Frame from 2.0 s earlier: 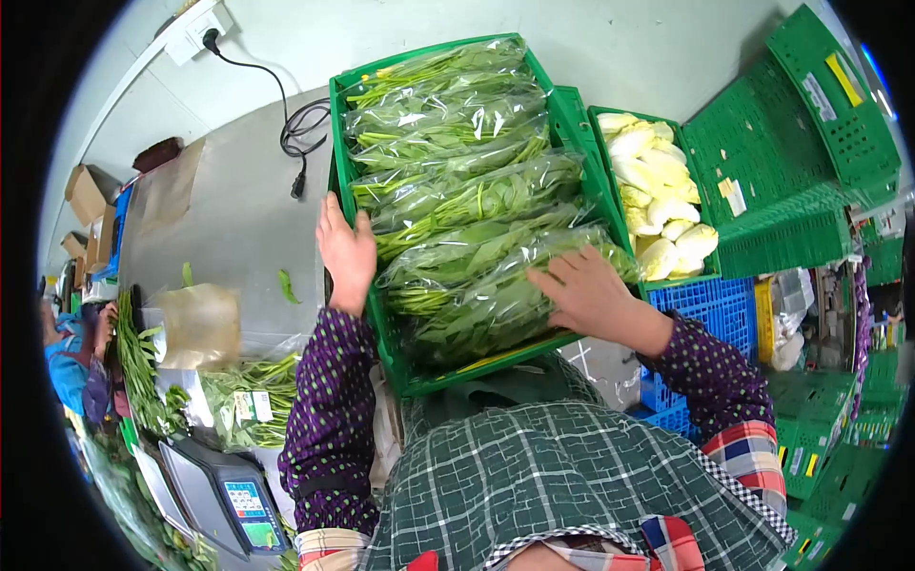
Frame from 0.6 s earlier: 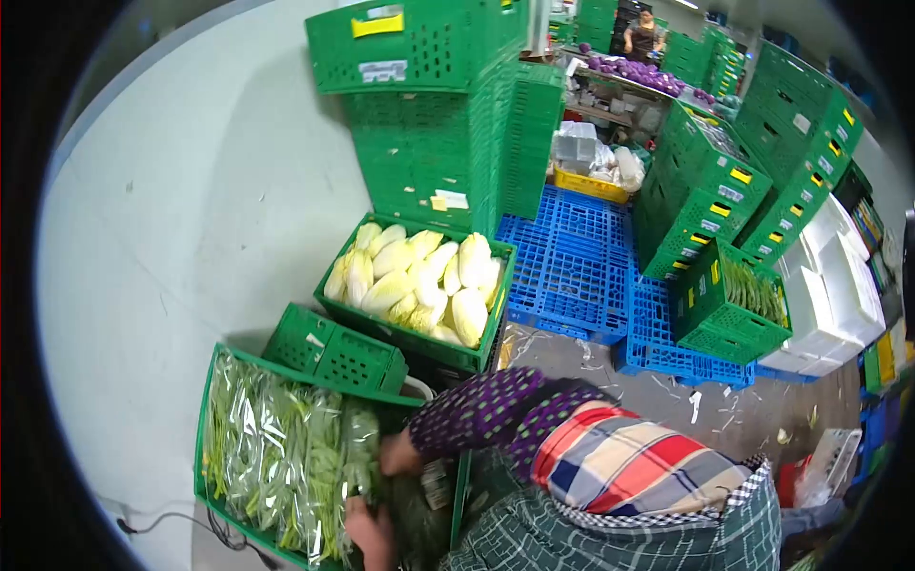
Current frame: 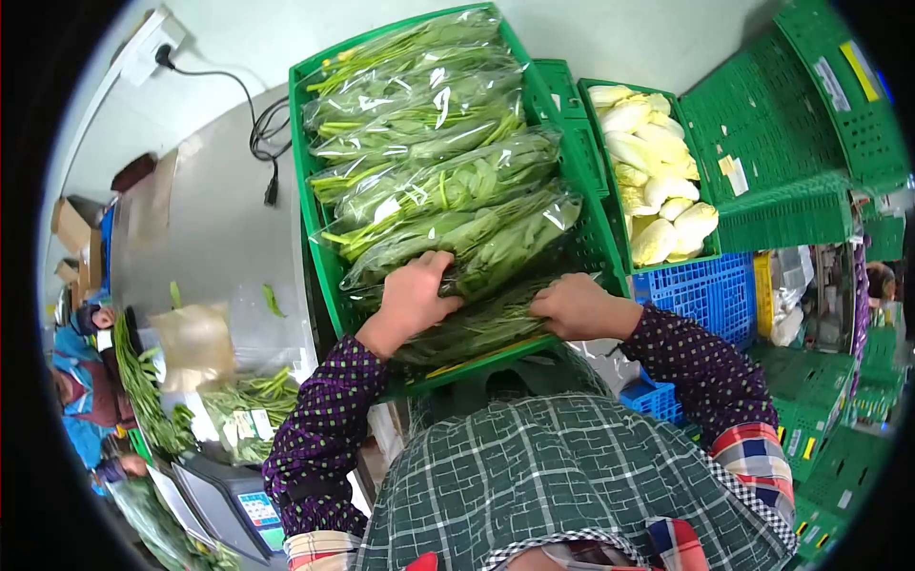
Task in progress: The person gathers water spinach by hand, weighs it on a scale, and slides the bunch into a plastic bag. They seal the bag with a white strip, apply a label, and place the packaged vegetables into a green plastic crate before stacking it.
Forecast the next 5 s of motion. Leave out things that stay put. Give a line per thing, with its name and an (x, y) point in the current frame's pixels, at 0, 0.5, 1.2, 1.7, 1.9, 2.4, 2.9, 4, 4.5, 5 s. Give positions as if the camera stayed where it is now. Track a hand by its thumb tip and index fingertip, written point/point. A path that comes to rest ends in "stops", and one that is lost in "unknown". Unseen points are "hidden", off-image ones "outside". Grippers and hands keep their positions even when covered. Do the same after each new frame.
clear bag of water spinach: (486, 328) (488, 345) (491, 372) stops
clear bag of water spinach: (469, 246) (443, 264) (474, 324) (486, 329) stops
clear bag of water spinach: (446, 193) (446, 193) (446, 234) (447, 280) (443, 283) (471, 289) stops
clear bag of water spinach: (422, 166) (422, 166) (422, 166) (416, 218) (413, 222) (463, 237) (455, 255) stops
clear bag of water spinach: (415, 146) (415, 146) (415, 146) (415, 146) (415, 146) (414, 183) (425, 220) (432, 205) stops
clear bag of water spinach: (415, 117) (415, 117) (415, 117) (415, 117) (415, 117) (415, 117) (415, 117) (413, 160) stops
clear bag of water spinach: (412, 87) (412, 87) (412, 87) (412, 87) (412, 87) (412, 87) (412, 87) (412, 87) (401, 132) (410, 149)
left hand: (457, 302)/(451, 265) (479, 354)/(507, 328) (419, 313)/(403, 273) (444, 328)/(442, 325) (441, 330)/(440, 326) (398, 227)/(374, 184) (410, 278)/(412, 272) (396, 210)/(397, 205) (375, 123)/(363, 99) (384, 141)/(382, 137)
right hand: (550, 327)/(547, 316) (536, 354)/(541, 346) (475, 349)/(462, 340) (442, 243)/(432, 212) (459, 207)/(435, 174) (489, 268)/(480, 261) (468, 263)/(471, 243) (437, 192)/(439, 178) (444, 165)/(440, 156) (450, 162)/(441, 153)

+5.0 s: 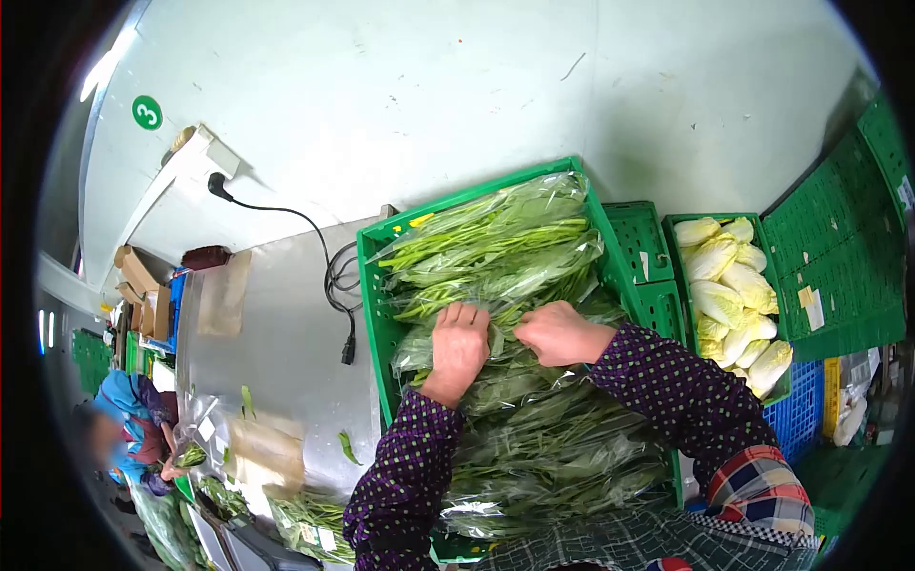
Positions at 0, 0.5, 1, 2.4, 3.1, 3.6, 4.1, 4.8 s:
green crate filled with bagged greens: (515, 357) (515, 357) (515, 357) (627, 501) (707, 555) outside outside outside
clear bag of water spinach: (503, 325) (492, 327) (505, 301) hidden hidden hidden hidden hidden
left hand: (481, 326)/(480, 323) (482, 331)/(478, 328) (445, 271)/(445, 260) (722, 478)/(696, 451) (750, 532)/(733, 526) (790, 558)/(777, 565) unknown
right hand: (539, 346)/(532, 339) (530, 280)/(527, 276) (524, 272)/(522, 269) outside outside unknown

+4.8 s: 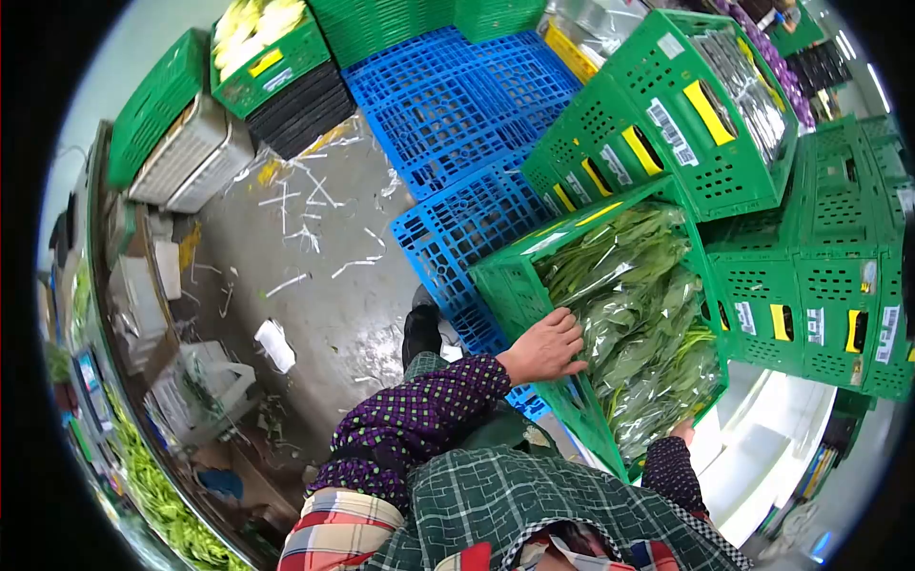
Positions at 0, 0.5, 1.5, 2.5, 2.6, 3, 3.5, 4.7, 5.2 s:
empty folding green crate: (154, 107) (154, 107) (154, 107) (150, 108) (148, 107) (138, 98) (144, 102) (145, 109) (146, 110)
white paper label: hidden hidden hidden hidden hidden hidden (166, 56) (137, 87) (144, 82)
left hand: (585, 365)/(573, 344) (542, 384)/(540, 363) (216, 221)/(218, 231) (132, 155)/(135, 161) (132, 142)/(134, 148) (141, 104)/(137, 106) (118, 109)/(119, 117) (133, 126)/(134, 123) (135, 127)/(135, 129)
right hand: (681, 413)/(679, 426) (696, 367)/(710, 366) (322, 157)/(334, 155) (140, 112)/(142, 101) (138, 104)/(141, 97) (126, 67)/(125, 65) (180, 53)/(183, 52) (146, 90)/(152, 89) (157, 78)/(161, 70)

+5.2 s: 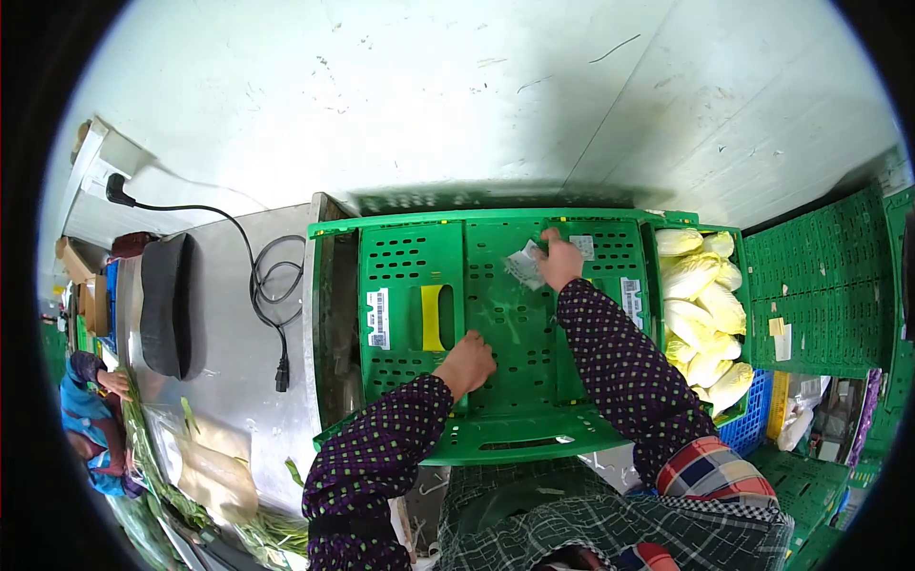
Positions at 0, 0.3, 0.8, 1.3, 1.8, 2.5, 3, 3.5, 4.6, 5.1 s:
empty folding green crate: (497, 325) (497, 323) (475, 329) (475, 329) (475, 329) (513, 314) (462, 392) (74, 337) (134, 230) (132, 259)
white paper label: (526, 266) (510, 282) (467, 301) (484, 295) (490, 288) (122, 275) stops
left hand: (477, 369)/(473, 369) (466, 380)/(460, 382) (435, 350)/(422, 330) (474, 345)/(470, 311) (491, 320)/(486, 288) (439, 327)/(413, 281) (251, 412)/(259, 405) (162, 465)/(174, 464) (190, 415)/(200, 415) (214, 434)/(215, 435)
right hand: (533, 251)/(547, 235) (524, 281)/(525, 275) (484, 286)/(487, 286) (499, 268)/(512, 260) (524, 343)/(524, 337) (711, 305)/(719, 297) (809, 285)/(803, 296) unknown

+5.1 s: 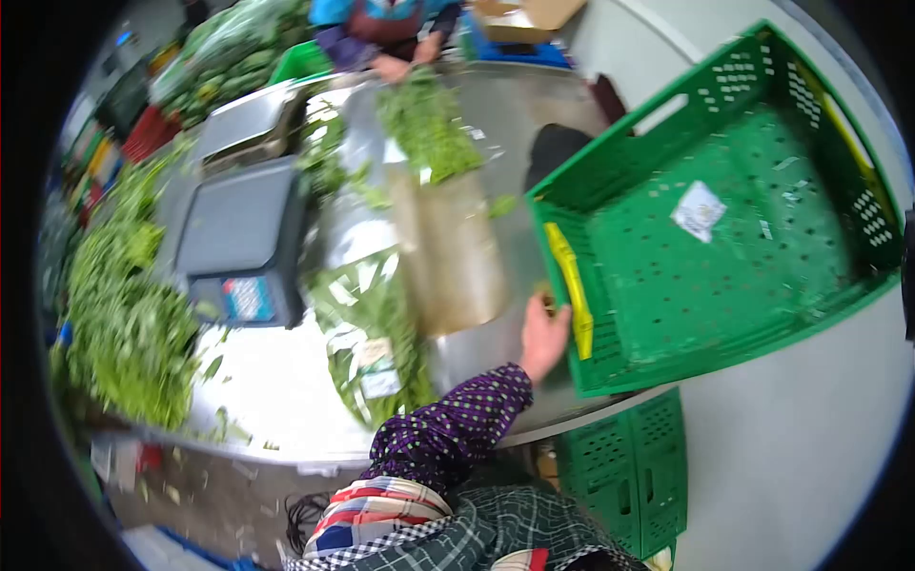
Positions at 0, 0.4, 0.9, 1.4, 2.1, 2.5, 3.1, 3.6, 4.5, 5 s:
labelled bag of water spinach: (372, 340) (372, 340) (375, 345) (423, 291) (600, 284) (588, 292) stops
left hand: (563, 311)/(542, 297) (449, 498)/(441, 488) (348, 374)/(356, 375) (420, 450)/(427, 421) (348, 434)/(345, 428) (329, 439)/(327, 424) (150, 402)/(135, 399) (147, 394)/(135, 381) (146, 404)/(131, 394) (141, 403)/(132, 394)
right hand: (580, 500)/(582, 479) (518, 515)/(507, 511) (391, 396)/(414, 361) (409, 437)/(444, 367) (546, 296)/(578, 265) (480, 275)/(478, 265) (195, 413)/(202, 401) (155, 383)/(149, 378) (166, 407)/(176, 401) (143, 388)/(154, 381)

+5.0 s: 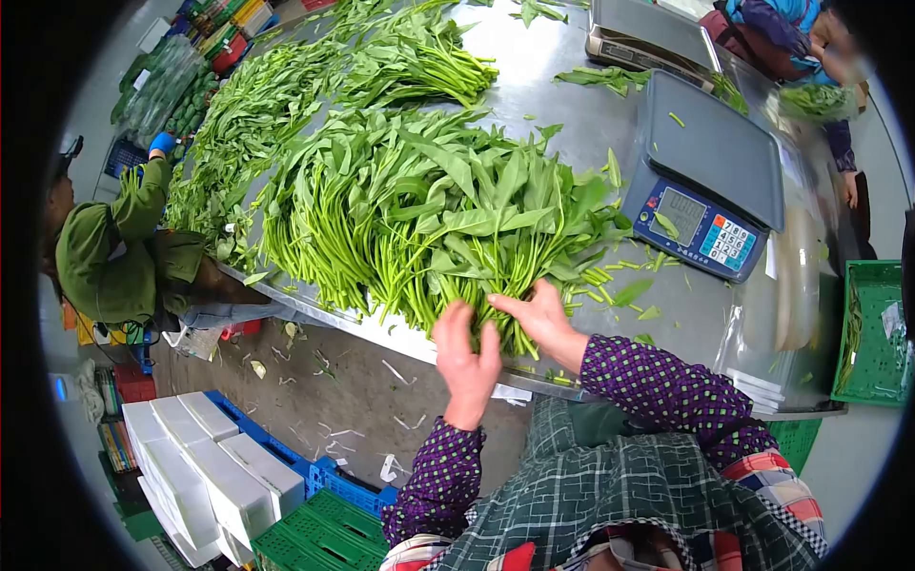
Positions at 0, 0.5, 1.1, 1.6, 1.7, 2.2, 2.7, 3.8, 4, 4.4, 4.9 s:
bunch of loose water spinach: (512, 243) (512, 230) (524, 238) (539, 226) (538, 229) (524, 218) (494, 221) (523, 223) (528, 223) (547, 198) (626, 239)
left hand: (486, 324)/(462, 305) (499, 313)/(480, 301) (502, 319)/(491, 308) (526, 325)/(511, 307) (520, 321)/(504, 303) (524, 305)/(517, 295) (509, 274)/(525, 264) (508, 306)/(454, 286) (540, 289)/(470, 269) (528, 287)/(475, 263) (548, 313)/(494, 281)
right hand: (492, 297)/(505, 285) (491, 290)/(519, 280) (515, 289)/(537, 272) (512, 304)/(552, 261) (517, 301)/(553, 260) (536, 286)/(533, 247) (519, 289)/(508, 257) (549, 278)/(543, 248) (541, 287)/(537, 249) (601, 249)/(591, 220) (702, 350)/(686, 291)

